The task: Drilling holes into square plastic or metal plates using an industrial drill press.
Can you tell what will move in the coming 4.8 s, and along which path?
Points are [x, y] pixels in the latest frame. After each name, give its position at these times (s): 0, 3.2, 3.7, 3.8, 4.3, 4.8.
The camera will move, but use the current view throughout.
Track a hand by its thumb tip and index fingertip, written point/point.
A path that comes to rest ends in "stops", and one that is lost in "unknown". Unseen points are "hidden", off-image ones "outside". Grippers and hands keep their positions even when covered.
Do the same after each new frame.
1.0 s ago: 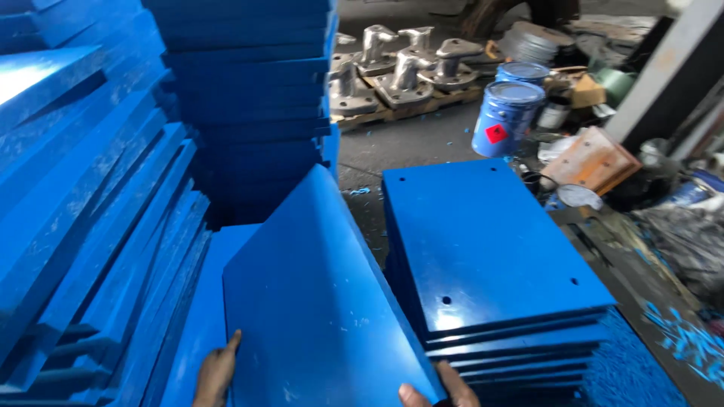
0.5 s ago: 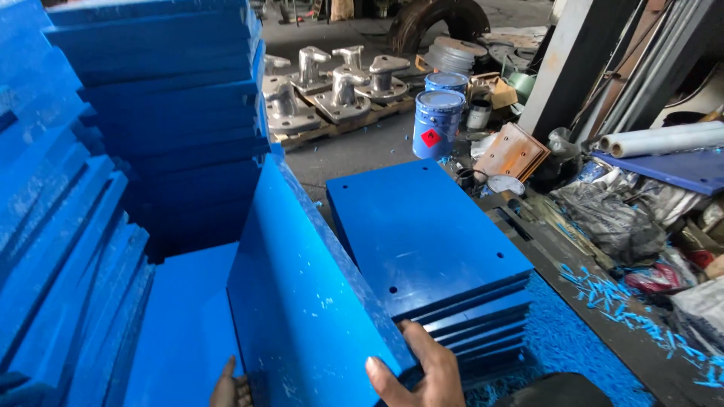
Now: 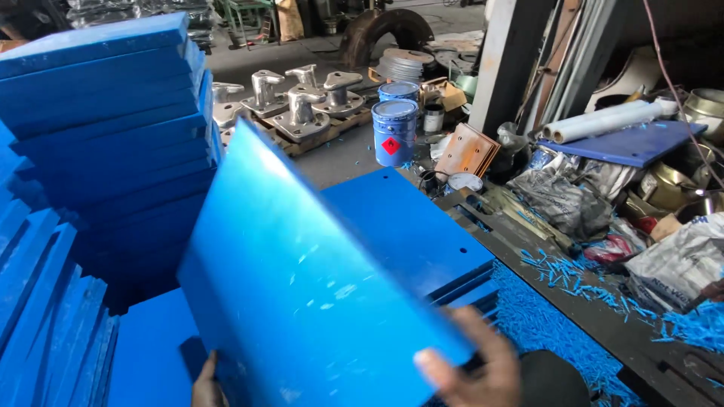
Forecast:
blue square plastic plate: [303, 288] outside outside outside outside hidden
left hand: [217, 341]/[241, 328] outside outside outside outside/[551, 394] [502, 381]/[496, 368]

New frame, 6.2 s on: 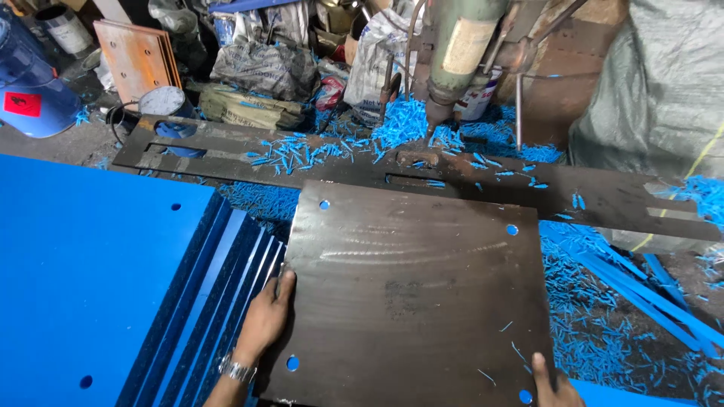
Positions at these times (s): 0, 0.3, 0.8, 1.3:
dark metal template plate with corner holes: [409, 296] [395, 296] [376, 272] [390, 269]
left hand: [289, 277]/[281, 283] [273, 301]/[264, 308] [269, 315]/[263, 321] [279, 308]/[276, 321]
right hand: [536, 358]/[558, 356] [525, 313]/[537, 307] [494, 245]/[496, 256] [504, 246]/[513, 270]

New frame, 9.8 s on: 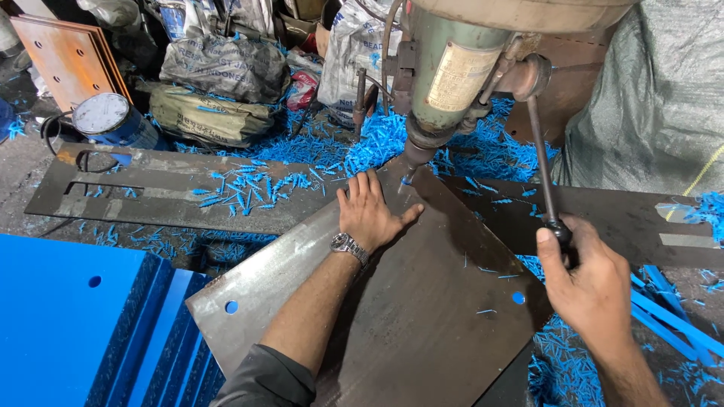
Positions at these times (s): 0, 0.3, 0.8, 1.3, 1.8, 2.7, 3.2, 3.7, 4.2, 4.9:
drill press feed handle with black knob: [533, 78] [534, 79] [536, 79] [537, 81] [535, 80] [532, 81] [527, 83] [525, 89] [522, 96] [509, 115]
right hand: [541, 232]/[557, 222] [526, 231]/[542, 219] [522, 231]/[540, 220] [520, 232]/[538, 219] [515, 229]/[533, 216] [498, 214]/[519, 205] [483, 194]/[501, 197] [476, 177]/[491, 172] [471, 161]/[487, 152] [466, 142]/[492, 122]

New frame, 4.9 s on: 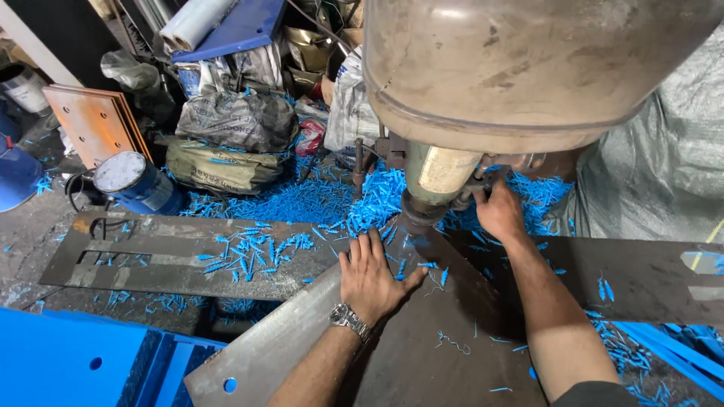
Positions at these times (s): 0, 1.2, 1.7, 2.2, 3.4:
dark metal template plate with corner holes: [387, 373] [388, 343] [387, 343] [387, 354] outside
drill press feed handle with black knob: [523, 162] hidden hidden [504, 202] [521, 166]
left hand: [428, 272]/[369, 227] [428, 275]/[371, 233] [427, 275]/[369, 234] [424, 272]/[367, 229] outside/[260, 391]
right hand: [476, 191]/[504, 170] [462, 164]/[468, 141] [459, 155]/[468, 129] [482, 237]/[499, 246] [413, 328]/[422, 302]

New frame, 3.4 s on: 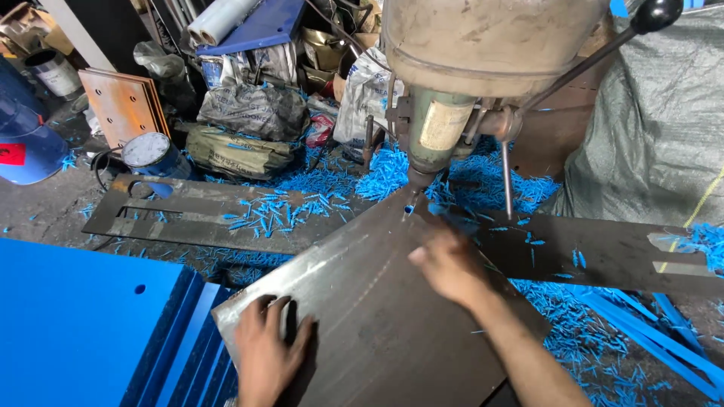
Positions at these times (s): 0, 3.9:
dark metal template plate with corner holes: [379, 328] [413, 342]
left hand: [311, 320]/[285, 298] [424, 244]/[380, 197]

